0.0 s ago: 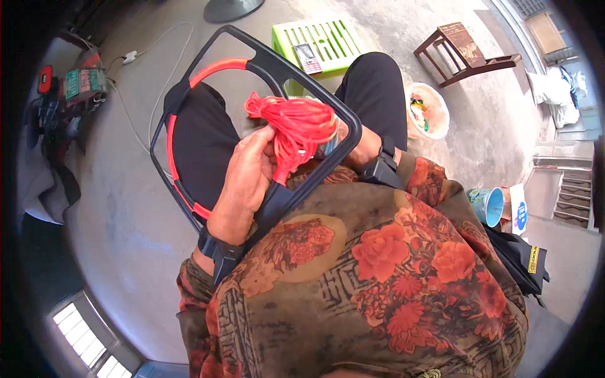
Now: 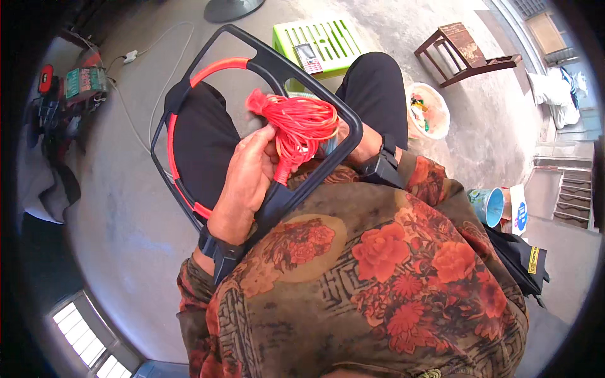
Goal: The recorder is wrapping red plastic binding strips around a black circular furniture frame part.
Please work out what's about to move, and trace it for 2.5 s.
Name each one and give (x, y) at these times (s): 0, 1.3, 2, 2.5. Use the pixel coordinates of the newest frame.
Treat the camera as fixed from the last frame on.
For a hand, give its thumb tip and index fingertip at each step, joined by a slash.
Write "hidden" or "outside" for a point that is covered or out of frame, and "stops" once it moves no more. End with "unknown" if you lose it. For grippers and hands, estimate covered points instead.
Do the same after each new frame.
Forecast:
bundle of red plastic binding strips: (299, 119) (372, 149) (340, 141) (300, 126)
left hand: (265, 126)/(288, 128) (277, 130)/(280, 135) (278, 137)/(282, 139) (276, 139)/(282, 138)
right hand: (313, 102)/(280, 92) (372, 142)/(358, 129) (352, 157)/(344, 139) (300, 116)/(288, 104)

